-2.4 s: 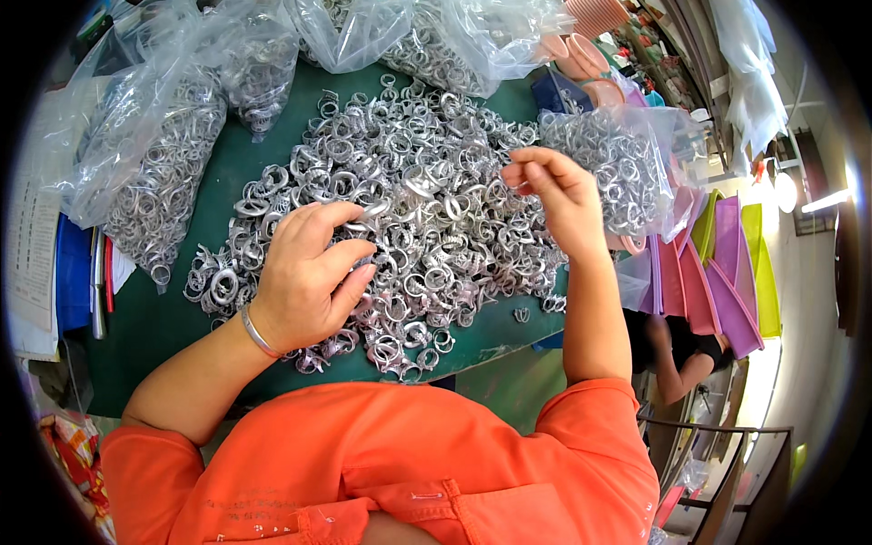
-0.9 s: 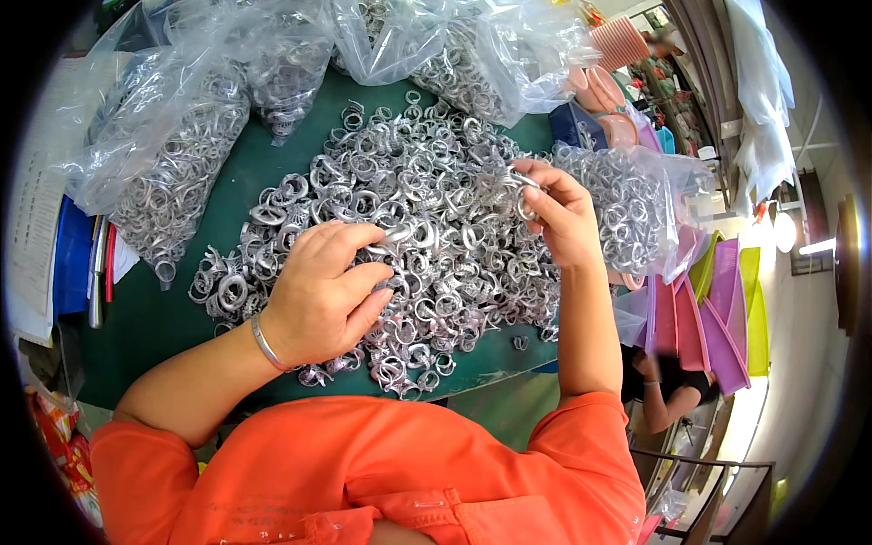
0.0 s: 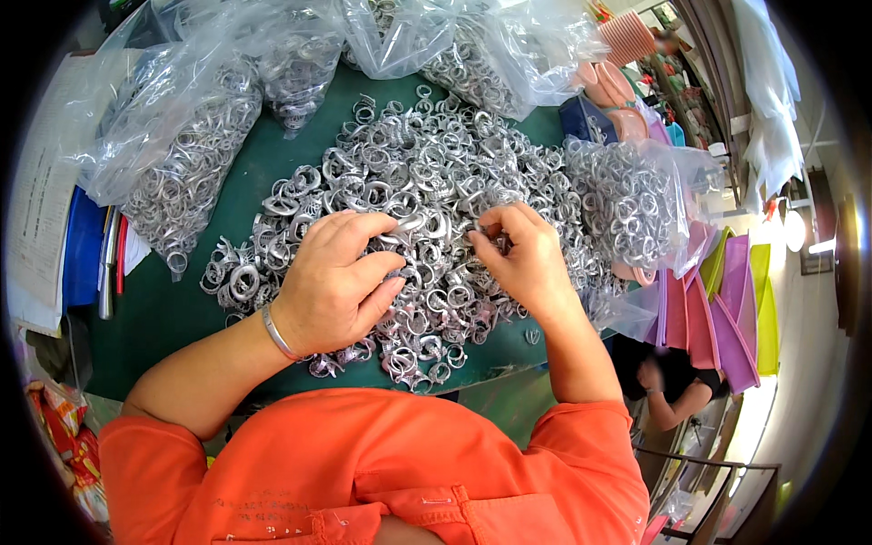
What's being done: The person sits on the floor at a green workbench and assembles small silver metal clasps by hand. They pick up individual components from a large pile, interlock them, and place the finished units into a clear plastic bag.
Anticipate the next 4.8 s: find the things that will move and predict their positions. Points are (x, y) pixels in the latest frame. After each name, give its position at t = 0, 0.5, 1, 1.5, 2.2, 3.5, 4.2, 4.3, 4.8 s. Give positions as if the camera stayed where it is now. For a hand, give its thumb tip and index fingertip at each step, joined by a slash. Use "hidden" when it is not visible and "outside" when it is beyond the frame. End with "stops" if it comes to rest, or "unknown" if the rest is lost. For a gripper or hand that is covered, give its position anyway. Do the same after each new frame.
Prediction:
wide patterned silver ring: hidden hidden hidden hidden hidden (501, 208) (414, 230) (404, 229) (396, 157)
left hand: (392, 284)/(394, 264) (389, 283)/(396, 261) (388, 282)/(390, 263) (386, 279)/(392, 260) (388, 291)/(377, 277) (413, 257)/(404, 249) (416, 212)/(423, 198) (403, 210)/(414, 196) (385, 110)/(405, 119)
right hand: (478, 238)/(489, 229) (508, 239)/(514, 238) (494, 256)/(501, 254) (684, 178)/(687, 176) (459, 284)/(467, 279) (499, 205)/(501, 197) (457, 248)/(461, 238) (459, 244)/(463, 242) (458, 249)/(456, 251)

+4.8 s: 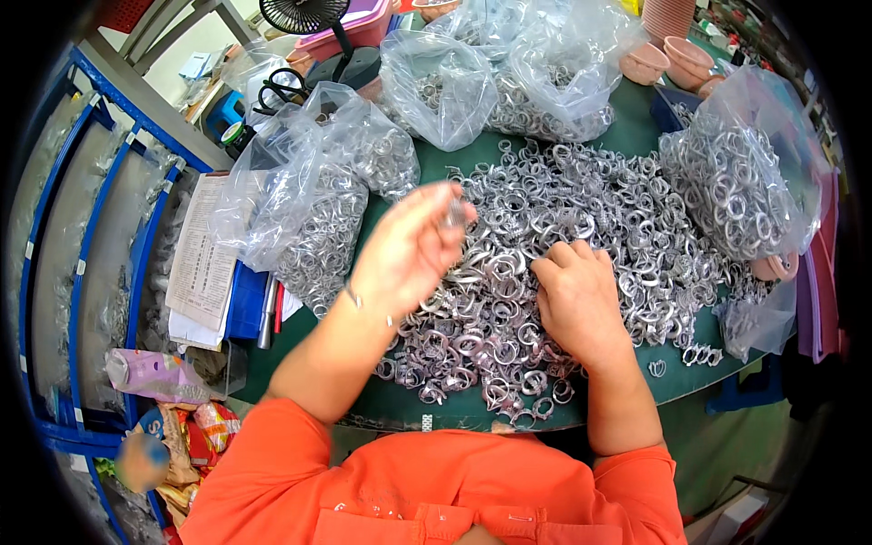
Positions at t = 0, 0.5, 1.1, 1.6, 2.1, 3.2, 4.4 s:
wide patterned silver ring: hidden (554, 250) (435, 88) hidden hidden hidden hidden
tangled silver rings: hidden hidden hidden (506, 267) hidden (466, 328) (476, 334)
left hand: (431, 180)/(453, 181) (481, 155)/(462, 112) (431, 86)/(437, 86) (497, 280)/(496, 250) (464, 332)/(463, 308) (458, 331)/(454, 308) (457, 346)/(459, 305)
right hand: (550, 282)/(548, 284) (543, 274)/(556, 232) (550, 248)/(549, 237) (512, 285)/(516, 265) (522, 314)/(524, 298) (483, 340)/(484, 322) (484, 345)/(475, 320)

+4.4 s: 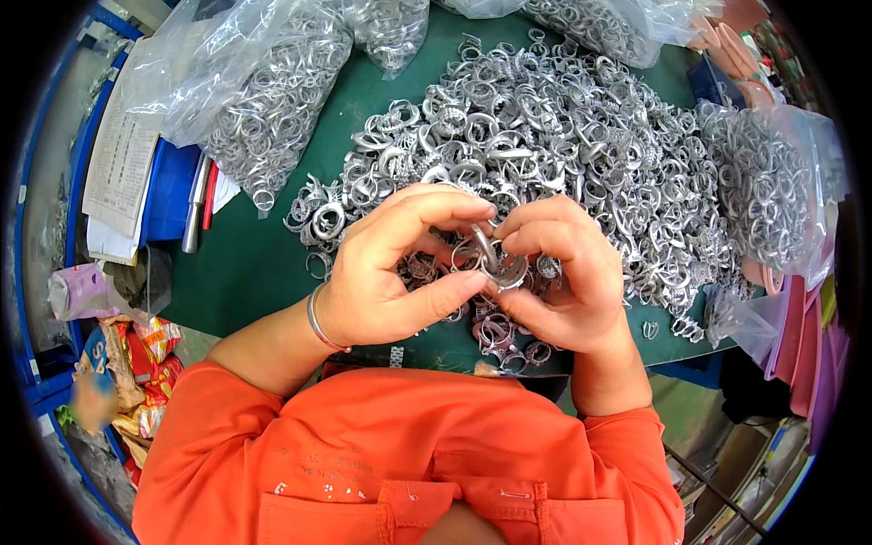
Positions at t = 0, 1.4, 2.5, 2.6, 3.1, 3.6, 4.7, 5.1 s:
left hand: (464, 271)/(482, 215) (470, 269)/(478, 228) (443, 218)/(422, 201) (451, 219)/(431, 192) (448, 223)/(456, 182) (440, 227)/(428, 182) (449, 270)/(462, 240) (467, 291)/(471, 246)
right hand: (499, 275)/(508, 244) (548, 286)/(549, 255) (512, 336)/(518, 299) (499, 357)/(508, 330) (507, 358)/(500, 330) (502, 292)/(505, 272) (501, 274)/(508, 254) (497, 285)/(510, 268)

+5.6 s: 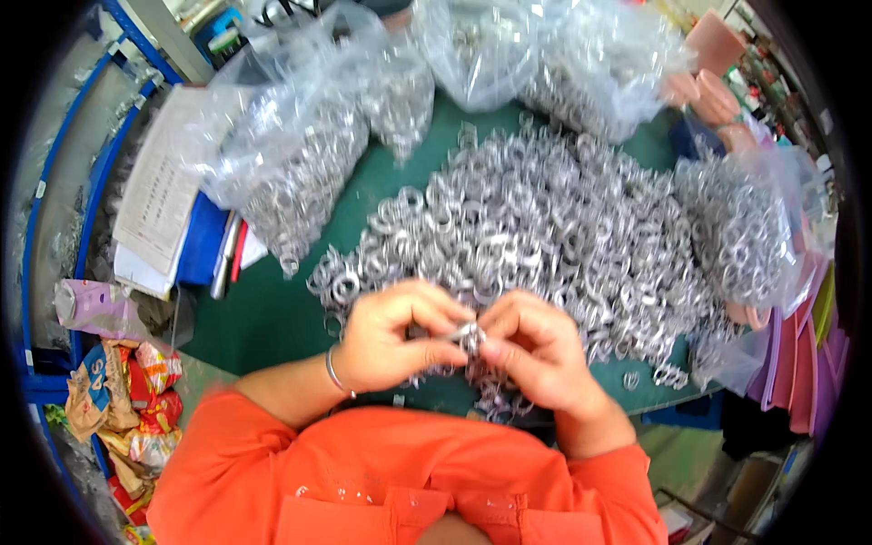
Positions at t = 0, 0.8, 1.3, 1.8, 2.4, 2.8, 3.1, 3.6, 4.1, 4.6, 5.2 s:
ridged silver ring: hidden hidden hidden hidden hidden hidden hidden hidden (617, 255) (553, 285) (560, 297)
left hand: (460, 358)/(446, 333) (465, 353)/(457, 339) (461, 346)/(459, 323) (460, 359)/(465, 323) (463, 340)/(457, 313) (464, 345)/(454, 330) (440, 331)/(446, 331) (444, 334)/(461, 331) (441, 326)/(458, 327) (454, 334)/(456, 320) (433, 286)/(432, 283)
right hand: (482, 349)/(491, 348) (482, 339)/(481, 337) (486, 336)/(484, 326) (484, 349)/(477, 343) (477, 333)/(478, 314) (492, 325)/(487, 314) (484, 348)/(481, 337) (532, 293)/(535, 274) (623, 265)/(622, 235) (556, 275)/(542, 259) (547, 303)/(552, 295)

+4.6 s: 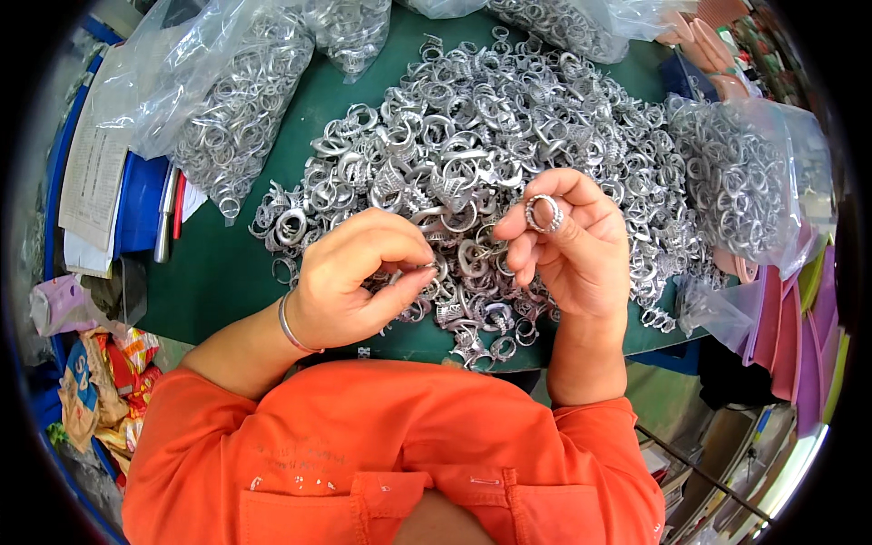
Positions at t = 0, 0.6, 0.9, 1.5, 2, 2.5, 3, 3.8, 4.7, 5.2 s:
ridged silver ring: (544, 214) (549, 228) (552, 235) (561, 216) (617, 245) (614, 211) (616, 211) hidden hidden hidden
left hand: (423, 273)/(424, 256) (395, 216)/(393, 212) stops
right hand: (547, 202)/(528, 181) (532, 235)/(537, 226) (560, 254)/(563, 244) (563, 225)/(567, 180) (584, 226)/(575, 239) (594, 198)/(592, 181) (618, 190)/(623, 160) (598, 150)/(598, 125) (646, 147)/(637, 157) (611, 162)/(625, 158)

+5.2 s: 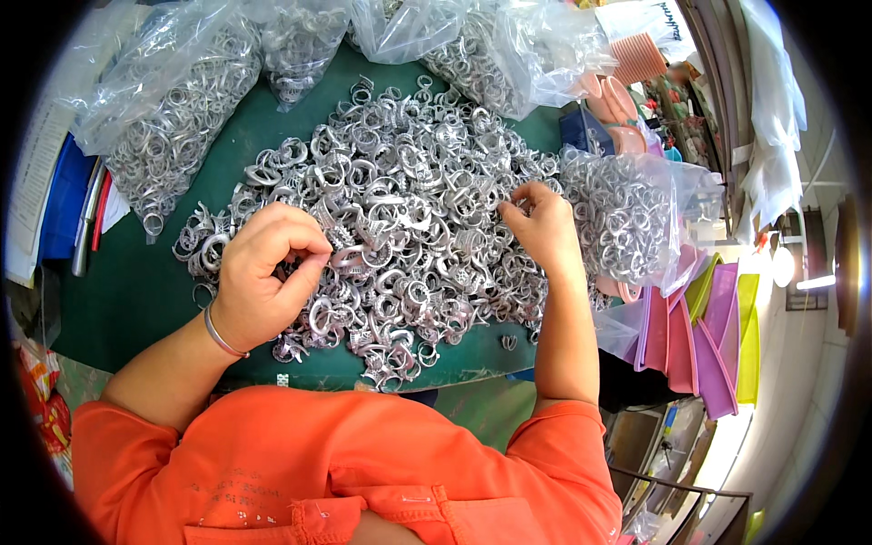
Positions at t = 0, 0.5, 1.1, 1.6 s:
right hand: (505, 206)/(517, 202) (586, 175)/(572, 161) (516, 193)/(517, 182) (565, 159)/(563, 152)

